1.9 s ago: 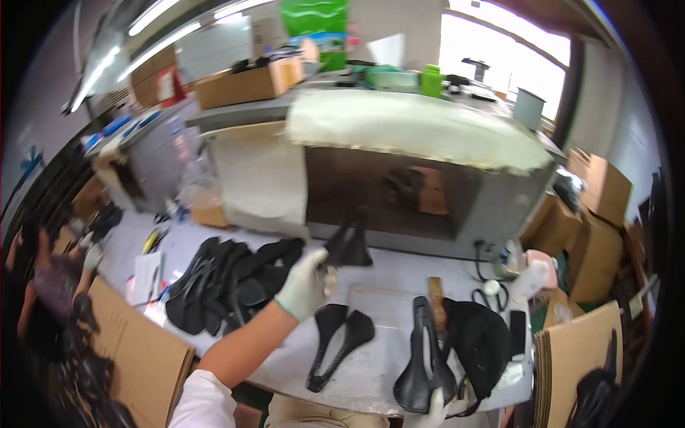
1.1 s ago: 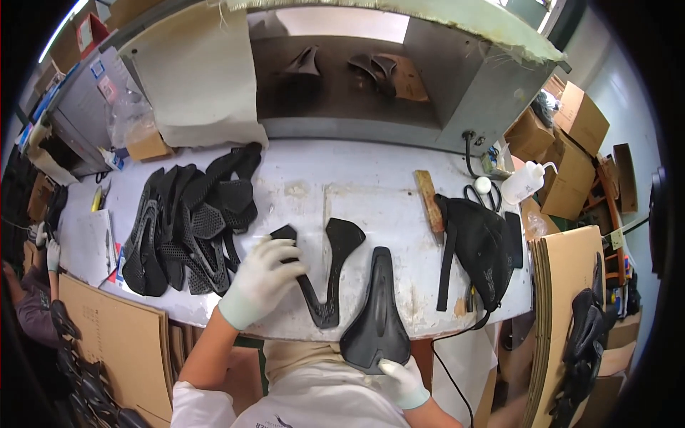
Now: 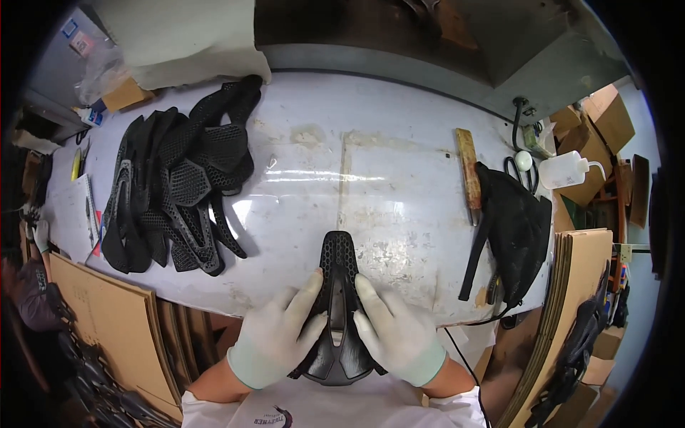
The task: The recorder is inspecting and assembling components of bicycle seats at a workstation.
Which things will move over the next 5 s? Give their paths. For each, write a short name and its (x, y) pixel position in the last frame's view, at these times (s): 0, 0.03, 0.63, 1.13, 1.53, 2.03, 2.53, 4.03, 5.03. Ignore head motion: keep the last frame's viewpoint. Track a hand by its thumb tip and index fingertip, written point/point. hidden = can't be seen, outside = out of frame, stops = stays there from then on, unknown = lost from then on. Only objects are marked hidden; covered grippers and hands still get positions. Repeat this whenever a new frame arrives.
black saddle shell: (337, 316) (338, 315) (339, 312) (342, 314) (340, 307) (339, 322) (340, 327) (345, 331) (341, 322)
black honeycomb saddle pad: (337, 305) (338, 305) (339, 302) (342, 304) (340, 300) (341, 316) (343, 322) (351, 320) (338, 319)
left hand: (319, 321)/(317, 273) (321, 320)/(317, 271) (325, 320)/(319, 275) (328, 328)/(323, 281) (332, 315)/(324, 270) (334, 291)/(341, 249) (335, 286)/(344, 247) (335, 290)/(345, 250) (277, 381)/(302, 333)
right hand: (362, 317)/(363, 279) (361, 315)/(362, 278) (362, 320)/(362, 280) (353, 329)/(358, 286) (348, 321)/(357, 280) (358, 326)/(363, 285) (371, 388)/(362, 360) (365, 371)/(352, 361) (367, 363)/(359, 349)

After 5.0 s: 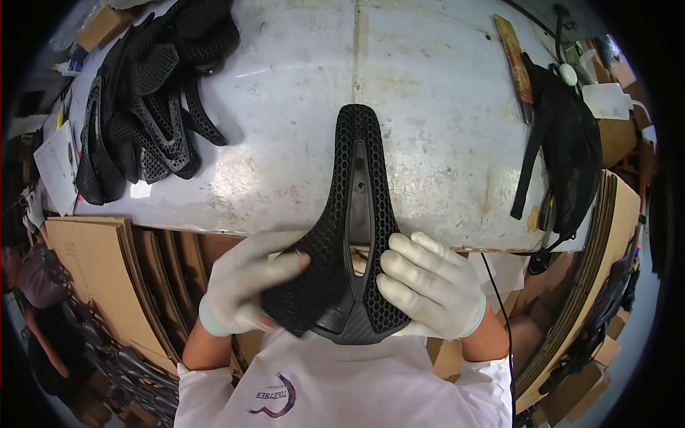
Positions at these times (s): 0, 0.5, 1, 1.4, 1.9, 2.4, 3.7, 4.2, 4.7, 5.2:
black saddle shell: (360, 235) (360, 238) (361, 234) (357, 233) (353, 233) (354, 232) (347, 291) (362, 321) (347, 305) (351, 325)
black honeycomb saddle pad: (355, 230) (357, 233) (359, 229) (355, 228) (353, 227) (354, 228) (347, 286) (362, 318) (347, 299) (351, 352)
left hand: (263, 329)/(302, 252) (310, 340)/(323, 279) (314, 342)/(326, 284) (315, 346)/(326, 283) (321, 337)/(327, 281) (313, 296)/(324, 292) (342, 293)/(330, 220) (356, 332)/(353, 252) (346, 320)/(351, 267) (340, 350)/(355, 324)
right hand: (396, 299)/(385, 278) (395, 300)/(383, 281) (395, 298)/(382, 280) (393, 298)/(381, 281) (391, 306)/(377, 285) (391, 316)/(375, 286) (389, 364)/(381, 338) (370, 318)/(352, 274) (356, 340)/(349, 263) (343, 380)/(377, 346)

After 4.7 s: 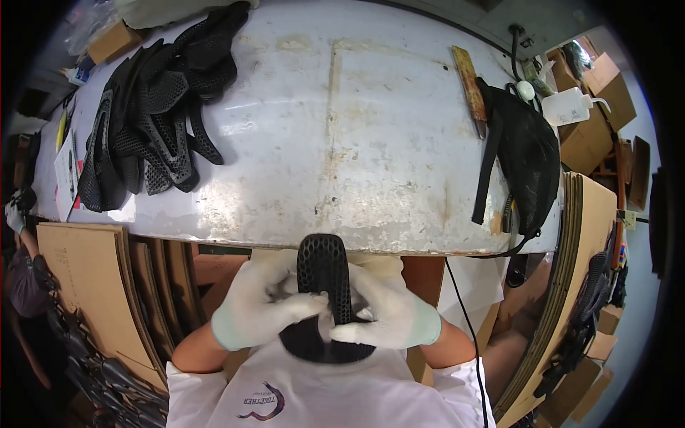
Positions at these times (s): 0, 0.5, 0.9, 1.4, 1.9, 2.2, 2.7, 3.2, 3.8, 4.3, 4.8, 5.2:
black saddle shell: (325, 303) (330, 322) (311, 313) (296, 306) (298, 305) (301, 303) (305, 296) (322, 303) (302, 302) (307, 302) (311, 300) (311, 295)
black honeycomb saddle pad: (325, 297) (331, 348) (321, 341) (318, 337) (304, 321) (295, 324) (306, 312) (319, 321) (301, 330) (304, 324) (302, 321) (310, 314)
left hand: (324, 314)/(327, 268) (321, 350)/(334, 324) (331, 355)/(326, 320) (318, 341)/(325, 315) (325, 358)/(302, 323) (159, 327)/(214, 286) (217, 306)/(249, 298) (245, 311)/(269, 293) (288, 357)/(281, 315) (232, 340)/(252, 309) (233, 332)/(250, 304) (168, 330)/(220, 298)
right hand: (335, 337)/(326, 268) (325, 371)/(355, 338) (330, 359)/(359, 337) (326, 359)/(356, 334) (341, 344)/(373, 329) (385, 343)/(395, 319) (425, 326)/(411, 303) (387, 343)/(400, 311) (344, 328)/(366, 297) (352, 340)/(358, 303) (356, 330)/(362, 294) (366, 323)/(367, 284)

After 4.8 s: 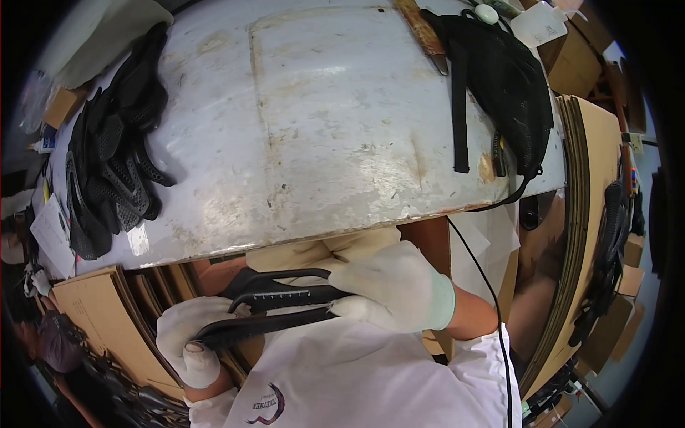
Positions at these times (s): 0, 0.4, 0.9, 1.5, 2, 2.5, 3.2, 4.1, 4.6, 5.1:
black saddle shell: (278, 302) (273, 298) (269, 306) (264, 301) (293, 256) (283, 251) (281, 242) (278, 235) (286, 233) (281, 227)
black honeycomb saddle pad: (273, 324) (276, 317) (269, 330) (269, 331) (294, 285) (286, 279) (285, 269) (276, 260) (283, 259) (278, 251)
left hand: (193, 349)/(228, 314) (147, 355)/(199, 314) (163, 376)/(203, 330) (249, 379)/(243, 317) (266, 312)/(265, 282) (244, 306)/(250, 278) (263, 284)/(241, 266) (243, 276)/(236, 252) (276, 279)/(239, 248) (268, 267)/(245, 232)
right hand: (337, 323)/(338, 283) (340, 317)/(334, 274) (335, 336)/(315, 287) (304, 329)/(335, 286) (329, 298)/(376, 265) (322, 293)/(372, 251) (312, 286)/(365, 249) (306, 275)/(357, 232) (313, 270)/(360, 224) (306, 263)/(359, 225)

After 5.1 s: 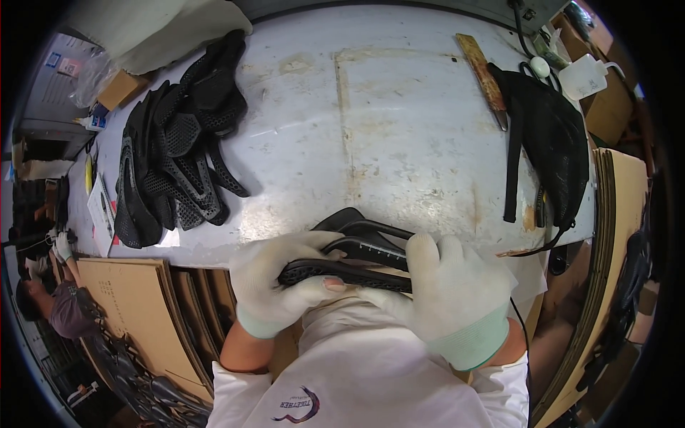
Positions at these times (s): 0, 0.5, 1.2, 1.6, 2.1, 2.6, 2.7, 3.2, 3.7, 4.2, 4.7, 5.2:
black saddle shell: (359, 255) (359, 252) (356, 258) (378, 223) (362, 232) (353, 237) (352, 238) (348, 236) (343, 236) (341, 233) (335, 235) (333, 234)
black honeycomb saddle pad: (353, 275) (355, 270) (352, 279) (380, 220) (375, 230) (355, 228) (354, 229) (351, 228) (346, 228) (344, 224) (338, 227) (334, 226)
left hand: (348, 289)/(323, 254) (337, 279)/(337, 253) (351, 286)/(337, 257) (362, 282)/(313, 170) (386, 328)/(363, 229) (357, 313)/(332, 208) (362, 311)/(330, 208) (382, 307)/(318, 199) (375, 304)/(307, 201) (370, 303)/(309, 202) (360, 293)/(298, 202) (360, 291)/(294, 202)
right hand: (372, 289)/(425, 260) (381, 288)/(431, 249) (369, 288)/(424, 264) (431, 260)/(436, 220) (399, 280)/(380, 260) (422, 286)/(366, 262) (420, 289)/(365, 261) (410, 295)/(366, 260) (401, 298)/(368, 261) (401, 289)/(364, 259) (388, 302)/(370, 250) (382, 308)/(364, 256)

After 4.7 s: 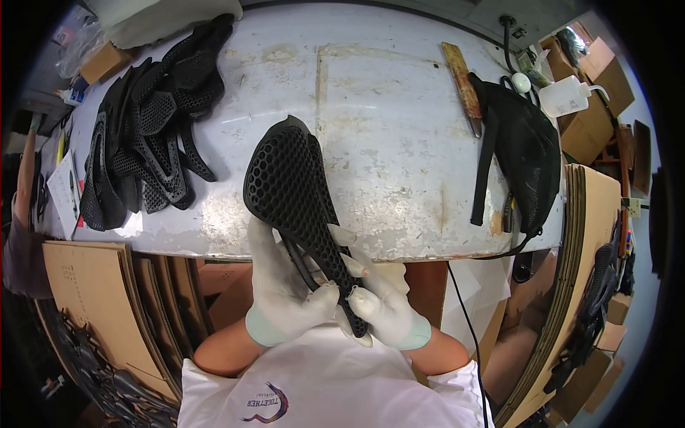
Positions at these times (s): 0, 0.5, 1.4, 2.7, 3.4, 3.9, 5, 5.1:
black saddle shell: (302, 225) (299, 224) (303, 236) (336, 300) (346, 278) (361, 274) stops
black honeycomb saddle pad: (305, 217) (301, 216) (300, 231) (333, 327) (350, 305) (388, 302) (378, 312) (371, 311)
left hand: (325, 286)/(267, 187) (325, 283)/(263, 188) (320, 309)/(280, 217) (307, 340)/(312, 310) (339, 326)/(348, 282) (363, 339)/(380, 287) (367, 336)/(368, 298) (363, 337)/(364, 294)
right hand: (353, 295)/(335, 244) (347, 302)/(329, 250) (337, 321)/(328, 270) (358, 353)/(352, 308) (375, 317)/(370, 288) (366, 312)/(397, 264) (381, 315)/(391, 295) (382, 316)/(389, 292)

